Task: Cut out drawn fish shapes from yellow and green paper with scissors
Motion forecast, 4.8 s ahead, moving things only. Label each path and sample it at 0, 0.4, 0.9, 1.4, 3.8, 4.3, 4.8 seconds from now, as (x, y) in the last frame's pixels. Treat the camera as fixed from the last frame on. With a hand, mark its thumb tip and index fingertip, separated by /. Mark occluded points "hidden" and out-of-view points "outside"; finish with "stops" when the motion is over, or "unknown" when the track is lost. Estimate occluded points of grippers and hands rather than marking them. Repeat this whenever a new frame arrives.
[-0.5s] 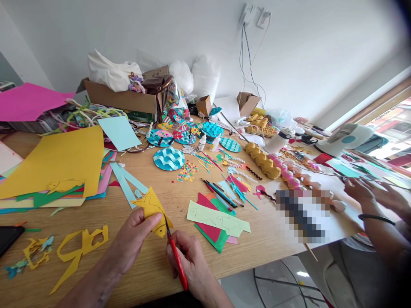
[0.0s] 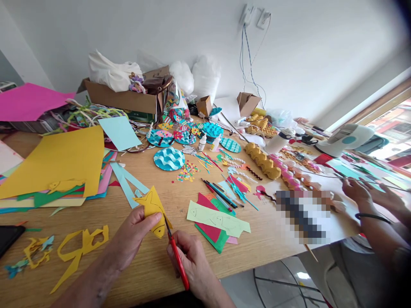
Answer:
yellow paper fish cutout: (154, 209) (154, 208) (156, 205) (149, 202) hidden hidden (131, 193)
red-handled scissors: (176, 254) (175, 254) (176, 248) (170, 245) (167, 191) (168, 193) (174, 187)
right hand: (163, 244)/(176, 260) (163, 242)/(176, 259) (164, 237)/(173, 255) (159, 241)/(171, 255) (168, 180)/(158, 193) (169, 181)/(159, 194) (172, 176)/(164, 190)

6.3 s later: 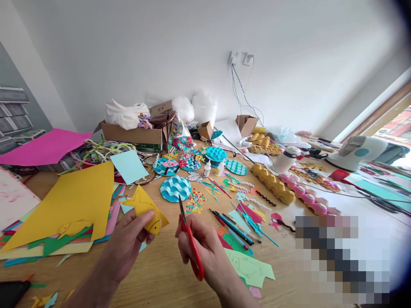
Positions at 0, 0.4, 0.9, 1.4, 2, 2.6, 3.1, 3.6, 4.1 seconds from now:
yellow paper fish cutout: (147, 209) (149, 210) (151, 212) (154, 215) (149, 213) (139, 206) (151, 213) (157, 214) (159, 215)
red-handled scissors: (189, 237) (179, 256) (177, 257) (180, 259) (179, 260) (181, 260) (181, 262) stops
left hand: (158, 214)/(153, 217) (159, 213)/(151, 219) (164, 214)/(159, 220) (168, 219)/(160, 227) (162, 218)/(156, 222) (153, 209)/(146, 217) (161, 218)/(155, 223) (169, 218)/(164, 223) (171, 219)/(168, 224)
right hand: (176, 231)/(181, 245) (166, 251)/(174, 266) (165, 254)/(169, 264) (170, 258)/(173, 267) (166, 254)/(171, 271) (168, 258)/(177, 274) (166, 253)/(170, 270) (166, 251)/(171, 267) (173, 250)/(170, 264)

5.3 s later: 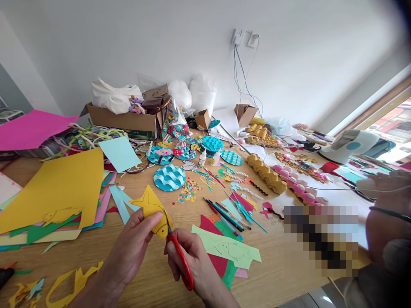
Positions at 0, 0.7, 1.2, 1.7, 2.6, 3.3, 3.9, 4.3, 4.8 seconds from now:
yellow paper fish cutout: (154, 210) (155, 209) (157, 211) (156, 212) (156, 212) (157, 212) (158, 214) stops
left hand: (168, 214)/(162, 215) (169, 214)/(164, 218) (169, 215)/(165, 220) (166, 218)/(162, 222) (166, 216)/(162, 223) (164, 212)/(161, 221) (166, 215)/(162, 224) (164, 214)/(156, 226) (164, 216)/(156, 228)
right hand: (163, 241)/(169, 257) (164, 243)/(169, 256) (164, 241)/(170, 258) (164, 242)/(171, 260) (162, 245)/(173, 264) (162, 247)/(172, 263) (163, 246)/(177, 264) stops

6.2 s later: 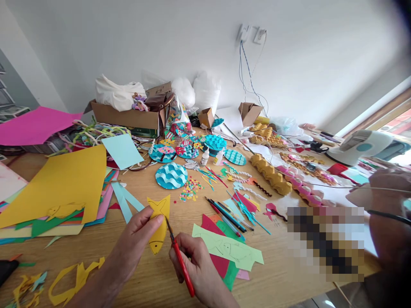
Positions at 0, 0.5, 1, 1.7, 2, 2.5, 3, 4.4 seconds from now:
yellow paper fish cutout: (159, 222) (158, 223) (160, 223) (162, 223) (163, 224) (163, 225) (162, 225) (163, 229)
left hand: (162, 214)/(153, 228) (163, 216)/(153, 229) (164, 216)/(157, 228) (168, 218)/(159, 230) (166, 218)/(158, 230) (166, 220)/(157, 232) (166, 219)/(157, 232) (169, 220)/(164, 232)

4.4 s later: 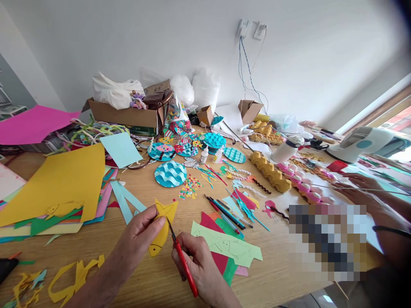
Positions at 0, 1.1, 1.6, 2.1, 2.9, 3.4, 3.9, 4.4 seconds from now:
yellow paper fish cutout: (161, 227) (160, 228) (159, 229) (159, 228) (169, 232) (172, 234) (178, 233) (181, 231)
red-handled scissors: (180, 256) (181, 255) (179, 254) (179, 254) (181, 264) stops
left hand: (167, 218)/(162, 230) (165, 216)/(161, 229) (165, 216)/(160, 228) (164, 213)/(160, 225) (171, 215)/(167, 218) (172, 218)/(167, 223) (176, 221)/(170, 227) (177, 221)/(172, 227)
right hand: (169, 245)/(183, 266) (168, 248)/(183, 263) (170, 250)/(182, 264) (170, 250)/(184, 263) (169, 241)/(164, 262) (165, 244)/(157, 265) (173, 245)/(167, 262) (177, 241)/(174, 264)

